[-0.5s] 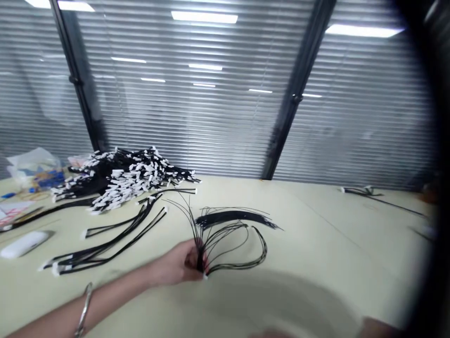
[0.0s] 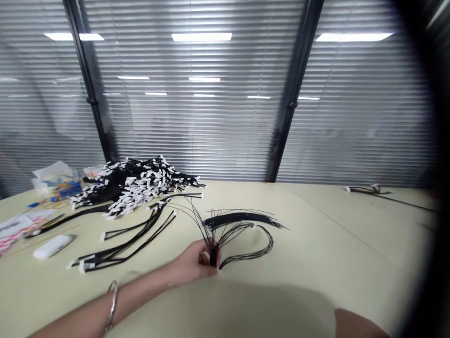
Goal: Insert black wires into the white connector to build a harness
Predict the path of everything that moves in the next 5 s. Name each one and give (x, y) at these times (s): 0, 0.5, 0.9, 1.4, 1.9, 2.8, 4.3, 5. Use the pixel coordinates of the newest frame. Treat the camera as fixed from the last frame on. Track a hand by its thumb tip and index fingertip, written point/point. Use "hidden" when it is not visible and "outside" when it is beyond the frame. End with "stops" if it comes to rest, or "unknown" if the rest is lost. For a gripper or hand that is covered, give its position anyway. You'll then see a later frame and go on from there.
black wire harness with white connectors: (214, 252) (210, 254) (207, 259) (203, 261) (205, 259) (207, 268) stops
pair of thin black wires: hidden hidden hidden (234, 211) (237, 205) (259, 250) (241, 247) (239, 241)
left hand: (220, 271)/(221, 262) (220, 270)/(217, 264) (217, 277)/(210, 269) (212, 277)/(208, 271) (211, 280)/(208, 272) (211, 285)/(211, 279) (210, 282)/(212, 278) (210, 284)/(209, 274)

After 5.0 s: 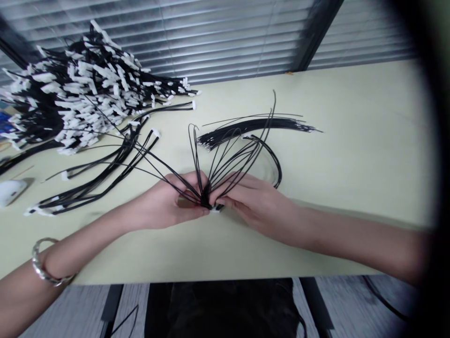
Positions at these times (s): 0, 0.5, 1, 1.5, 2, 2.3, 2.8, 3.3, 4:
pair of thin black wires: (255, 152) (257, 169) (254, 179) (250, 162) (249, 161) (245, 160) (224, 160) hidden hidden
right hand: (224, 199)/(212, 206) (221, 203)/(214, 207) (217, 204)/(212, 208) (222, 195)/(218, 199) (224, 193)/(216, 200) (221, 197)/(213, 199) (220, 201)/(214, 203) (219, 203)/(216, 206) (222, 203)/(223, 207)

